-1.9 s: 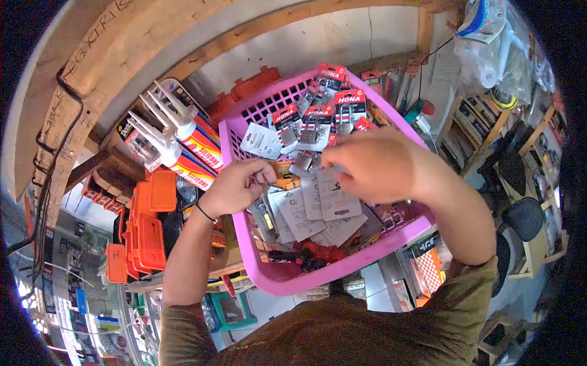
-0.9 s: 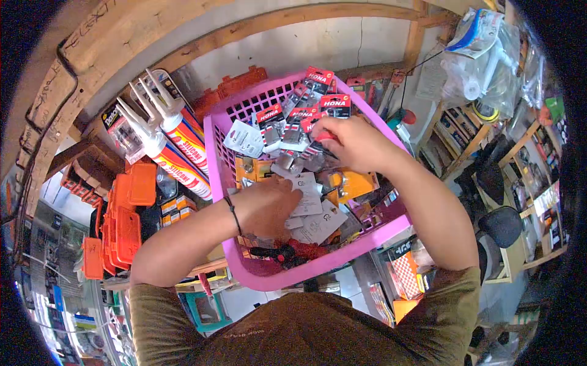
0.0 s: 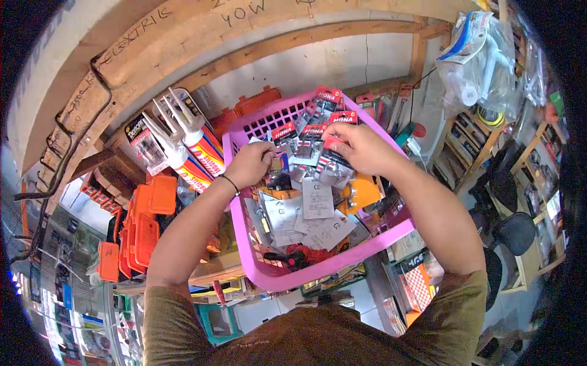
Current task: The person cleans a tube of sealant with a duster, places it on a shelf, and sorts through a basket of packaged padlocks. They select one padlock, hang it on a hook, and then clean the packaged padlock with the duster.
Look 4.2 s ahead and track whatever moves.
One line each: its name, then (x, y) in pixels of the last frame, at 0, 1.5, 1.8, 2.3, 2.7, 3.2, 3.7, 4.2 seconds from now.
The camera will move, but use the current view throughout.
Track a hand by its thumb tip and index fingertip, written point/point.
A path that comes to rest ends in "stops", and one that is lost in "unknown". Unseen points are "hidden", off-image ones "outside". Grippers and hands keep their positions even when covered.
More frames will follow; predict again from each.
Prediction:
red and white HONA padlock pack: (335, 163) (336, 159) (336, 155) (347, 154) (345, 153) (346, 157) (357, 139) (355, 150)
red and white HONA padlock pack: (309, 145) (309, 145) (309, 145) (309, 145) (309, 145) (312, 142) (311, 145) (298, 114)
left hand: (273, 155)/(275, 151) (295, 166)/(275, 154) (290, 179)/(275, 156) (274, 190)/(271, 159) (282, 140)/(282, 126) (307, 128)/(297, 123) (306, 129)/(303, 129) (289, 101)/(287, 106)
right hand: (331, 146)/(327, 140) (333, 145)/(334, 139) (335, 140)/(337, 135) (348, 127)/(352, 126) (344, 128)/(352, 130) (347, 130)/(358, 132) (362, 115)/(368, 119) (353, 132)/(358, 131)

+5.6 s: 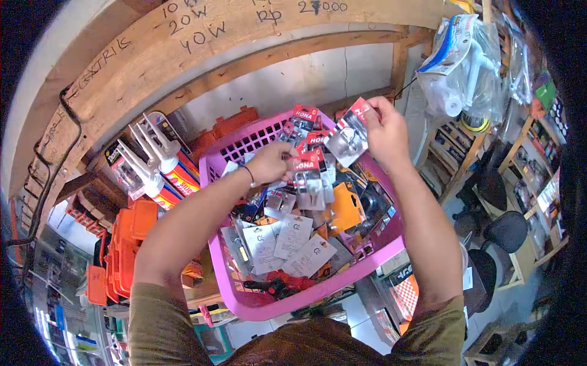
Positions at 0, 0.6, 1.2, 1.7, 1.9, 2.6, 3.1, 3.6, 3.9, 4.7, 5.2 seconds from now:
red and white HONA padlock pack: (349, 135) (354, 137) (355, 145) (351, 147) (356, 135) (354, 136) (338, 157) (332, 166) (299, 180) (272, 175) (264, 172)
red and white HONA padlock pack: (308, 179) (305, 188) (314, 176) (304, 188) (304, 193) (283, 202) (272, 249) (272, 250) (271, 246) stops
left hand: (299, 164)/(299, 164) (294, 170)/(294, 165) (309, 156)/(311, 149) (298, 170)/(301, 164) (297, 177)/(300, 170) (275, 179)/(280, 173) (267, 233)/(268, 227) (268, 242)/(270, 232) (270, 236)/(271, 226) stops
right hand: (362, 108)/(362, 110) (369, 106)/(372, 109) (363, 114)/(365, 118) (357, 114)/(357, 117) (372, 101)/(369, 104) (367, 104)/(366, 108) (337, 125)/(340, 125) (327, 140)/(332, 137) (286, 154)/(292, 153) (273, 147)/(275, 143) (269, 151)/(269, 145)

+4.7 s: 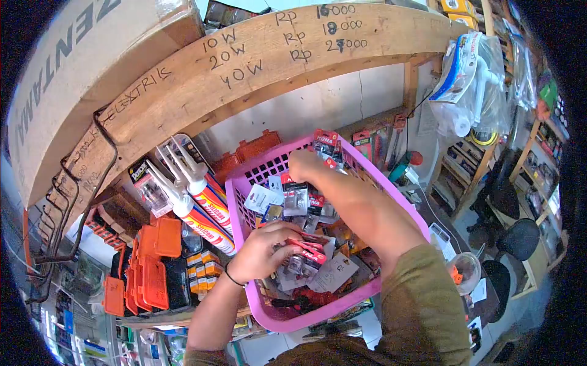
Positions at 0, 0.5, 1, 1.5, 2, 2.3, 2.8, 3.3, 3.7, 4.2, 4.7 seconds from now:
red and white HONA padlock pack: (295, 197) (290, 195) (298, 207) (298, 212) (281, 196) (284, 196) (297, 202) (296, 204) (303, 205) (294, 206) (270, 216)
right hand: (296, 170)/(298, 167) (293, 175)/(293, 169) (306, 191)/(307, 193) (307, 197)/(308, 198) (278, 172)/(279, 171) (284, 172)/(286, 172) (334, 194)/(325, 185) (327, 189)/(315, 183) (332, 198)/(325, 185) (310, 185)/(313, 184) (326, 188)/(322, 184)

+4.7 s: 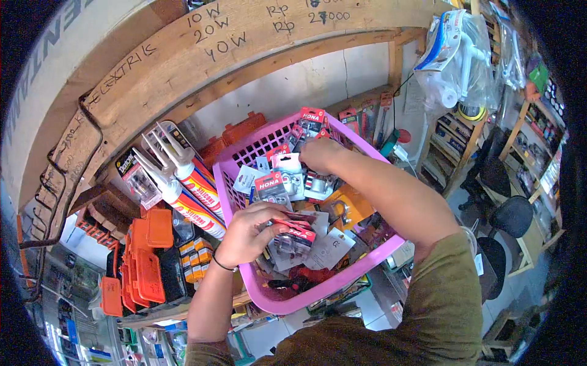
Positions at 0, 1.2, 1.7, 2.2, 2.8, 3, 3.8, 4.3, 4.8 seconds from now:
red and white HONA padlock pack: (292, 239) (292, 239) (293, 240) (290, 235) (308, 228) (309, 227) (322, 218) (176, 315) outside
left hand: (284, 229)/(284, 220) (287, 229)/(286, 222) (286, 230)/(285, 222) (283, 226)/(282, 217) (300, 218)/(303, 211) (307, 214)/(312, 206) (323, 224)/(312, 200) (158, 319)/(157, 293) outside
right hand: (315, 165)/(311, 161) (311, 162)/(305, 164) (273, 165)/(273, 162) (323, 132)/(321, 123) (343, 186)/(346, 185) (359, 191)/(360, 184) (366, 187)/(375, 182) (411, 279)/(408, 272) (251, 336)/(255, 335)

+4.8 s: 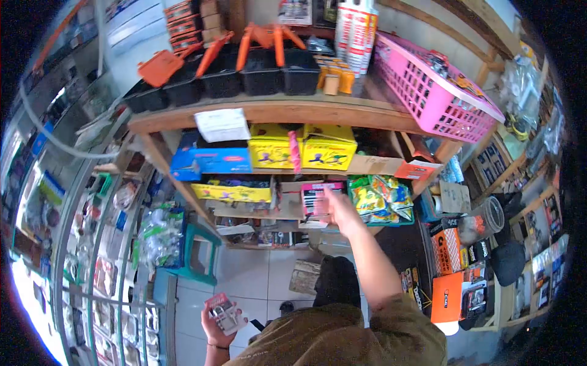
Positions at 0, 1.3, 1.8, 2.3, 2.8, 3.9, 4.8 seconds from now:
red and white HONA padlock pack: (226, 314) (283, 264) (359, 283) (311, 264) (282, 250) (261, 261) (270, 271)
black and blue feather duster: hidden (332, 274) (387, 289) (321, 297) (287, 291) (304, 284) (321, 280)
left hand: (208, 300)/(224, 293) (257, 252)/(289, 242) (333, 269)/(365, 261) (277, 251)/(313, 242) (251, 238)/(287, 225) (245, 252)/(279, 241) (246, 255)/(275, 247)
right hand: (326, 186)/(317, 196) (344, 347)/(355, 351) (383, 353)/(389, 355) (347, 345)/(359, 346) (337, 330)/(352, 329) (328, 343)/(341, 344) (332, 347)/(342, 346)

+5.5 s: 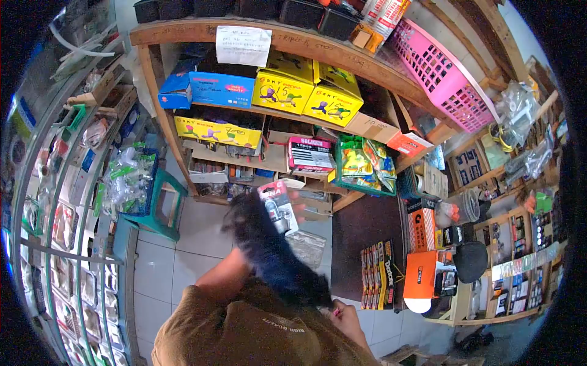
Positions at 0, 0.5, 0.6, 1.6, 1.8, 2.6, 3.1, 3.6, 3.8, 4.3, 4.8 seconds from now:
red and white HONA padlock pack: (280, 208) (305, 208) (300, 210) (286, 213) (293, 210) (284, 213) (301, 213) (297, 212) (295, 214) (302, 211) (310, 207)
black and blue feather duster: (273, 254) (299, 257) (340, 234) (328, 238) (298, 258) (313, 249) (301, 256) (294, 258) (289, 263) (296, 256) (315, 251)
left hand: (248, 189)/(282, 182) (280, 193)/(308, 187) (276, 190)/(308, 183) (261, 195)/(302, 187) (264, 195)/(300, 187) (274, 199)/(300, 192) (271, 196)/(298, 188) (269, 196)/(298, 187) (270, 199)/(300, 190) (278, 195)/(307, 189) (286, 202)/(305, 192)
right hand: (321, 310)/(333, 311) (337, 311)/(346, 312) (341, 306)/(347, 308) (338, 309)/(344, 308) (340, 310)/(349, 310) (338, 312)/(346, 313) (341, 308)/(350, 310) (335, 308)/(347, 312) (335, 309)/(347, 312) (345, 303)/(355, 305) (353, 301)/(359, 298)

